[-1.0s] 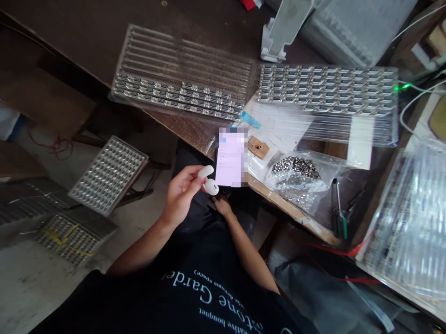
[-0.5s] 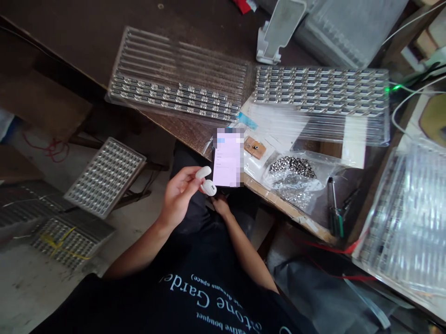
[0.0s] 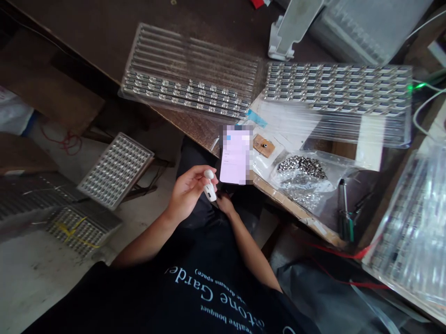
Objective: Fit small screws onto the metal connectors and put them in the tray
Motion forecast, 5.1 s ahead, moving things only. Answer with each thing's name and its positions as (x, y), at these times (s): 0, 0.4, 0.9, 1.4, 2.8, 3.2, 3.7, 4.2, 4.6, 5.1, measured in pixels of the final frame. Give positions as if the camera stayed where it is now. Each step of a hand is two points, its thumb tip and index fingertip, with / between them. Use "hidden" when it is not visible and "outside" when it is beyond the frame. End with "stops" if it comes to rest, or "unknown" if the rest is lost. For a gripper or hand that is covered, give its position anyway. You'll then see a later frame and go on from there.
white ear-hook wireless earbud: (210, 187) (197, 190) (218, 179) (213, 181) (213, 181) (208, 184) (205, 183) (214, 181) (219, 181) (229, 187)
left hand: (211, 180)/(212, 172) (208, 186)/(210, 178) (212, 177)/(211, 170) (208, 173)/(209, 168) (209, 173)/(210, 168) (207, 174)/(212, 167) (208, 175)/(213, 165) (210, 175)/(213, 168) (212, 175)/(214, 169) (225, 184)/(224, 176)
right hand: (210, 192)/(211, 196) (211, 192)/(211, 194) (213, 192)/(210, 193) (211, 192)/(211, 194) (211, 192)/(211, 193) (211, 191)/(211, 194) (210, 192)/(211, 194) (210, 192)/(211, 193) (213, 192)/(210, 192) (227, 205)/(217, 205)

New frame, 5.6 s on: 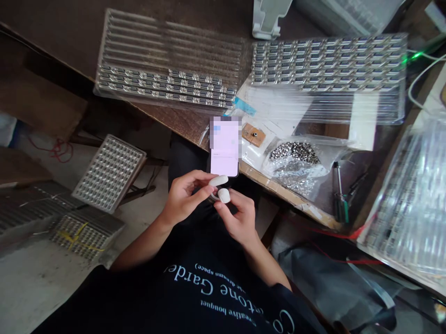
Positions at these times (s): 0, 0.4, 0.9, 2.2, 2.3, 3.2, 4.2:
right hand: (214, 200)/(218, 210) (220, 197)/(219, 205) (215, 199)/(217, 205) (218, 202)/(224, 190) (218, 202)/(224, 189) (223, 194)/(223, 192) (223, 194)/(224, 194)

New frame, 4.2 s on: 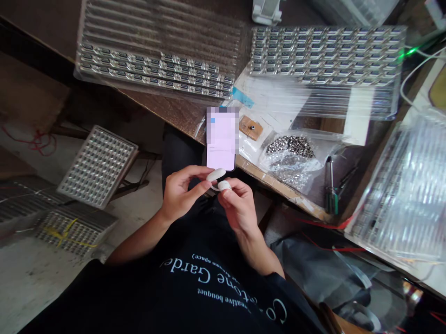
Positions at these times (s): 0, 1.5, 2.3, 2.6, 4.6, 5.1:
white ear-hook wireless earbud: (220, 180) (220, 177) (208, 173) (206, 172) (210, 181) (214, 182)
left hand: (212, 182)/(212, 169) (214, 176)/(217, 165) (204, 169)/(206, 159) (201, 168)/(205, 159) unknown
right hand: (220, 188)/(221, 188) (218, 183)/(225, 191) (234, 174)/(231, 162) (229, 168)/(234, 144) (205, 207)/(210, 176) (213, 209)/(215, 175)

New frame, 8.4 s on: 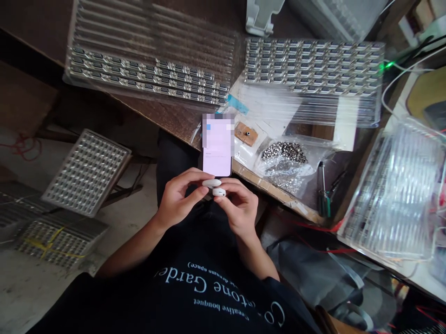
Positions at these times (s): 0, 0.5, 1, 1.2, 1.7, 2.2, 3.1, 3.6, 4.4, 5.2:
white ear-hook wireless earbud: (215, 188) (217, 188) (225, 187) (228, 189) (242, 187) stops
right hand: (213, 195)/(213, 188) (214, 195)/(216, 190) (222, 194)/(224, 188) (225, 195)/(226, 189) (238, 193)/(240, 187) stops

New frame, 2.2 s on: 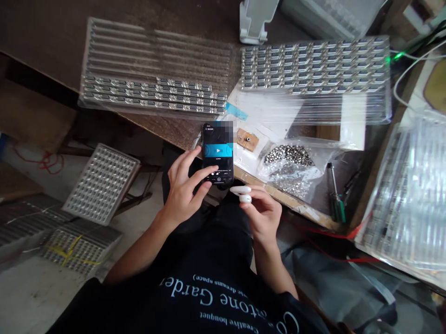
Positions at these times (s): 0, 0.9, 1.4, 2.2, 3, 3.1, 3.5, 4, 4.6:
white ear-hook wireless earbud: (242, 194) (242, 196) (242, 195) (240, 197) (242, 193) (242, 193) (241, 191) (231, 196) (239, 199)
left hand: (209, 180)/(216, 166) (210, 182)/(217, 170) (211, 187)/(218, 183) (231, 146)/(231, 129) (212, 166)/(219, 149) (210, 169)/(216, 151) (206, 172)/(212, 150) (219, 199)/(225, 184) (203, 191)/(216, 176)
right hand: (238, 200)/(240, 195) (238, 201)/(239, 196) (239, 201)/(239, 196) (236, 202)/(239, 197) (239, 201)/(240, 194) (239, 199)/(240, 194) (239, 199)/(240, 195) (230, 203)/(231, 197) (234, 206)/(234, 198)

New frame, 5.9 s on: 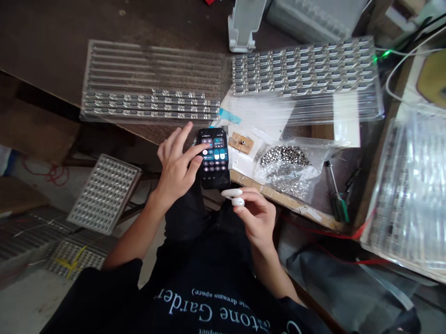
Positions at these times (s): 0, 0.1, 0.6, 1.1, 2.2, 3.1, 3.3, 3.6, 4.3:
white ear-hook wireless earbud: (235, 198) (235, 198) (239, 198) (237, 200) (238, 200) (227, 208) (221, 213) (215, 217) (225, 243)
left hand: (203, 158)/(209, 146) (203, 158)/(209, 146) (198, 164)/(206, 154) (201, 165)/(206, 150) (203, 177)/(211, 166) (210, 212)/(215, 198) (212, 213)/(215, 204) (206, 218)/(209, 210) (214, 249)/(218, 236)
right hand: (231, 205)/(233, 198) (231, 205)/(233, 198) (234, 205)/(238, 199) (233, 206)/(236, 200) (235, 206)/(236, 200) (226, 211)/(227, 205) (219, 216)/(220, 211) (213, 221)/(213, 215) (225, 251)/(222, 245)

